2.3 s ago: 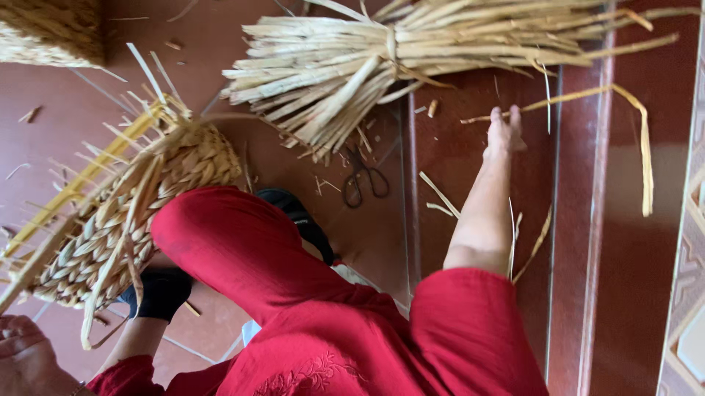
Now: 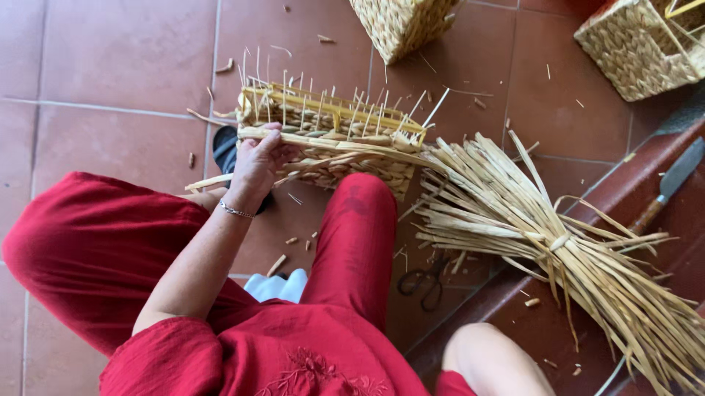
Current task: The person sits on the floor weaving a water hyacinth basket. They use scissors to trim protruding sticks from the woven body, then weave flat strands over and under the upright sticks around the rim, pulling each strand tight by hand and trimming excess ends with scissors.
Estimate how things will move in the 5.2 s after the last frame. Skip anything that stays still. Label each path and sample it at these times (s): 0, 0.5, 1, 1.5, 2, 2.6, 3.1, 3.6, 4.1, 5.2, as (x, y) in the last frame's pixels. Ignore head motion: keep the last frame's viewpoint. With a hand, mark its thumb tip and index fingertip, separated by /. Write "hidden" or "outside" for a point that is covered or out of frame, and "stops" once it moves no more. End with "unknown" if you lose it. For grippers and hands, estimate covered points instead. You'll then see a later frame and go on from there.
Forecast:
long flat water hyacinth weaving strands: (319, 144) (231, 145) (288, 134) (281, 111) (282, 113) (283, 106) (291, 86) (297, 127) (292, 149) (273, 131)
left hand: (278, 131)/(283, 126) (77, 118)/(81, 114) (361, 142)/(361, 135) (385, 152)/(384, 144) (344, 169)/(342, 157) (335, 133)/(342, 122) (383, 138)/(377, 135) (375, 157)/(374, 156) (316, 151)/(312, 144) (273, 137)/(273, 130)

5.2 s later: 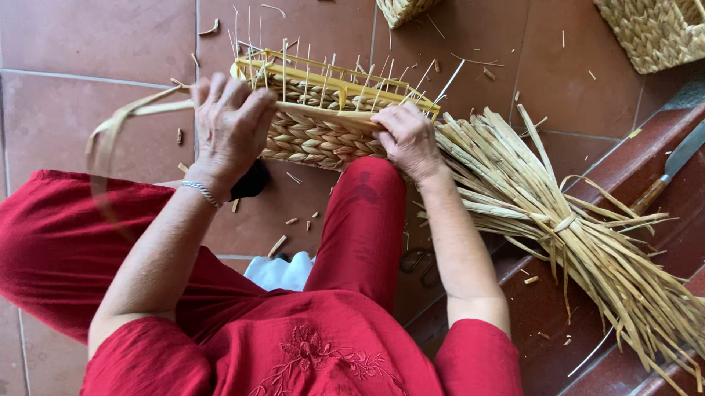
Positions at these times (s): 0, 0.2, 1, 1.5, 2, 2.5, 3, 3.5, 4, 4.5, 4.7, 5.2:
long flat water hyacinth weaving strands: (270, 107) (253, 81) (272, 78) (268, 96) (274, 124) (267, 120) (266, 114) (267, 76) (284, 68) (289, 82) (292, 83) (278, 111)
left hand: (271, 114)/(271, 107) (315, 135)/(329, 116) (371, 137)/(374, 133) (307, 115)/(308, 105) (308, 129)/(299, 127) (301, 156)/(294, 126) (280, 124)/(288, 118) (333, 135)/(347, 117) (365, 101)/(365, 95) (313, 111)/(323, 66) (304, 100)/(326, 68) (325, 122)/(328, 108)
right hand: (378, 131)/(375, 117) (382, 121)/(383, 111) (380, 112)/(382, 99) (374, 130)/(369, 113) (372, 103)/(376, 108) (370, 103)/(377, 101) (362, 120)/(355, 105) (371, 116)/(369, 108) (380, 107)/(378, 101) (365, 115)/(363, 106) (361, 113)/(361, 108) (365, 107)/(365, 104)

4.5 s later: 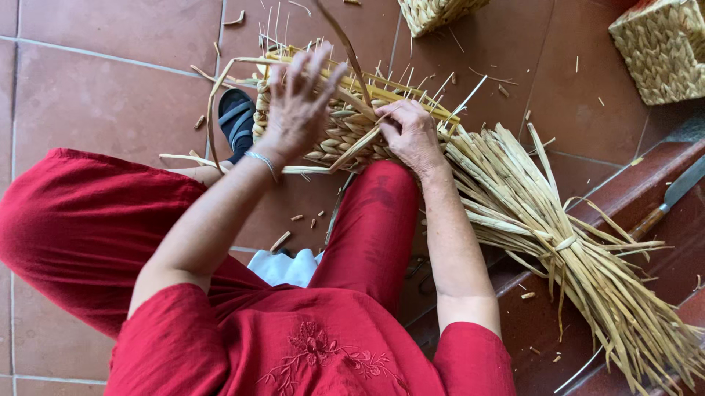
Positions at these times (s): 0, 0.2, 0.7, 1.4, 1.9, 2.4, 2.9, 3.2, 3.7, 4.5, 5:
half-woven basket with yellow wire frame: (352, 117) (352, 117) (351, 116) (346, 118) (361, 125) (361, 125) (367, 121) stops
long flat water hyacinth weaving strands: (308, 79) (311, 81) (295, 108) (306, 104) (321, 112) (325, 112) (321, 115) (319, 122) (310, 123) (314, 120) (318, 128)
left hand: (329, 111)/(344, 67) (322, 99)/(348, 70) (340, 123)/(345, 109) (281, 96)/(254, 97) (294, 112)/(266, 119) (294, 108)/(272, 123) (292, 116)/(274, 124) (287, 127)/(270, 131) (331, 172)/(334, 161) (249, 56)/(246, 46) (382, 143)/(395, 113)
right hand: (380, 119)/(379, 111) (377, 117)/(377, 112) (381, 111)/(382, 109) (431, 127)/(444, 123) (437, 110)/(463, 102) (416, 107)/(428, 101) (392, 110)/(393, 104) (393, 96)/(394, 99) (395, 106)/(388, 103) (379, 129)/(386, 123) (389, 130)/(401, 112)

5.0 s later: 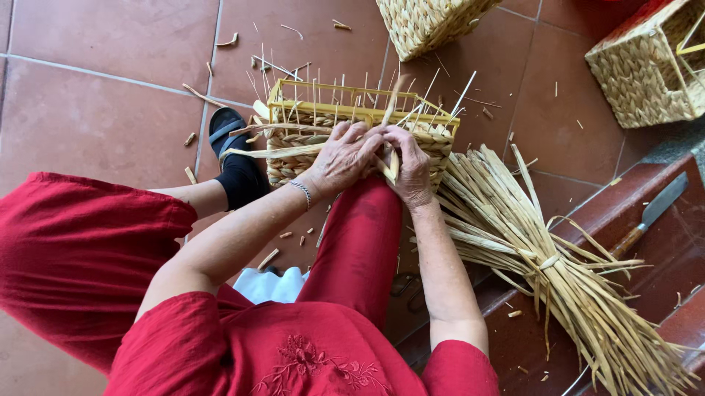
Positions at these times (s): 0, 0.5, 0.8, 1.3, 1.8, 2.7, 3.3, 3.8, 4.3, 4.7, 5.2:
long flat water hyacinth weaving strands: (308, 146) (314, 149) (319, 150) (323, 152) (321, 164) (315, 160) (318, 151) (322, 144) (318, 146) stops
left hand: (372, 162)/(384, 133) (353, 73)/(360, 69) (371, 125)/(382, 131) (338, 106)/(329, 94) (263, 71)/(252, 66) (291, 110)/(290, 109) (339, 119)/(345, 119) (338, 121)/(336, 117) (303, 110)/(299, 106) (333, 92)/(322, 117) (310, 125)/(310, 110)
right hand: (378, 149)/(389, 133) (378, 149)/(376, 130) (371, 152)/(373, 129) (388, 148)/(388, 147) (389, 129)/(387, 120) (374, 144)/(371, 138) (380, 114)/(379, 115) (382, 119)/(385, 120) (394, 114)/(395, 102) (369, 114)/(365, 115) (368, 113)/(369, 112)

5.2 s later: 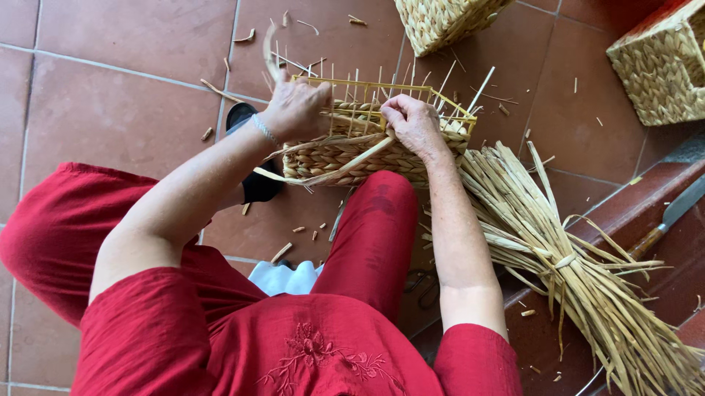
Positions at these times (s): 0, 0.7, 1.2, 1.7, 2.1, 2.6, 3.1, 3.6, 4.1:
half-woven basket with yellow wire frame: (374, 134) (372, 123) stops
long flat water hyacinth weaving strands: (331, 143) (331, 128) (333, 165) (304, 142) (311, 135) (305, 121) (322, 111) (325, 114) (314, 128)
left hand: (324, 121)/(325, 105) (383, 133)/(376, 132) (320, 189)/(316, 189) (193, 157)/(197, 153) (307, 161)/(294, 150) (323, 144)/(318, 139) (350, 154)/(363, 133) (362, 129)/(363, 123) (324, 120)/(333, 99)
right hand: (383, 109)/(383, 108) (396, 104)/(386, 102) (393, 101)/(388, 100) (398, 99)/(392, 98) (383, 117)/(390, 93) (382, 132)/(372, 113) (377, 124)/(380, 114) (379, 121)/(379, 112) (366, 125)/(366, 120)

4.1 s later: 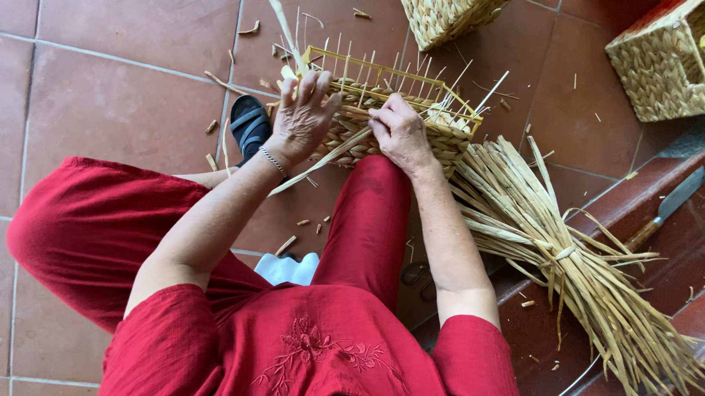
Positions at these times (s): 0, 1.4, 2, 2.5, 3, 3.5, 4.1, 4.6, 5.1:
long flat water hyacinth weaving strands: (319, 121) (309, 127) (308, 99) (331, 103) (316, 114) (316, 119) (309, 116) (297, 106) (305, 109)
left hand: (329, 114)/(339, 92) (307, 172)/(309, 157) (342, 147)/(354, 132) (368, 119)/(367, 112) (306, 112)/(306, 78) (297, 117)/(283, 120) (318, 146)/(315, 141) (300, 121)/(307, 102) (368, 105)/(364, 105)
right hand: (371, 119)/(371, 114) (372, 108)/(367, 104) (375, 117)/(372, 110) (380, 113)/(376, 106) (369, 115)/(367, 111) (370, 102)/(374, 105) (369, 105)/(361, 103) (362, 114)/(362, 109) (384, 106)/(378, 97)

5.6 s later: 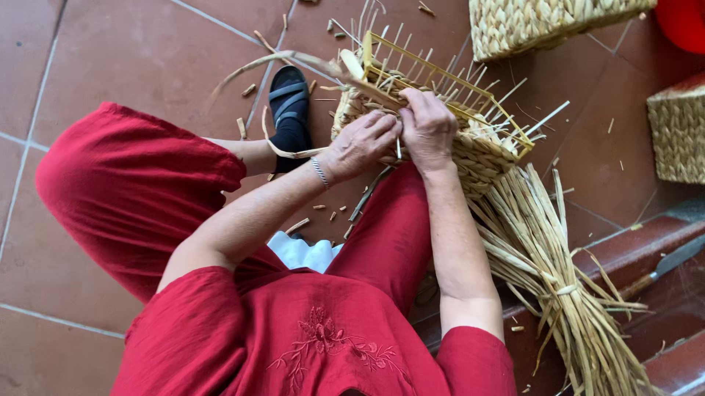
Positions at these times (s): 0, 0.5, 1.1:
half-woven basket with yellow wire frame: (430, 116) (426, 120) (414, 121)
long flat water hyacinth weaving strands: (342, 88) (347, 114) (341, 100)
left hand: (389, 145)/(403, 125) (333, 108)/(333, 101) (327, 88)/(318, 88)
right hand: (406, 107)/(404, 101) (398, 94)/(394, 100) (496, 141)/(500, 142)

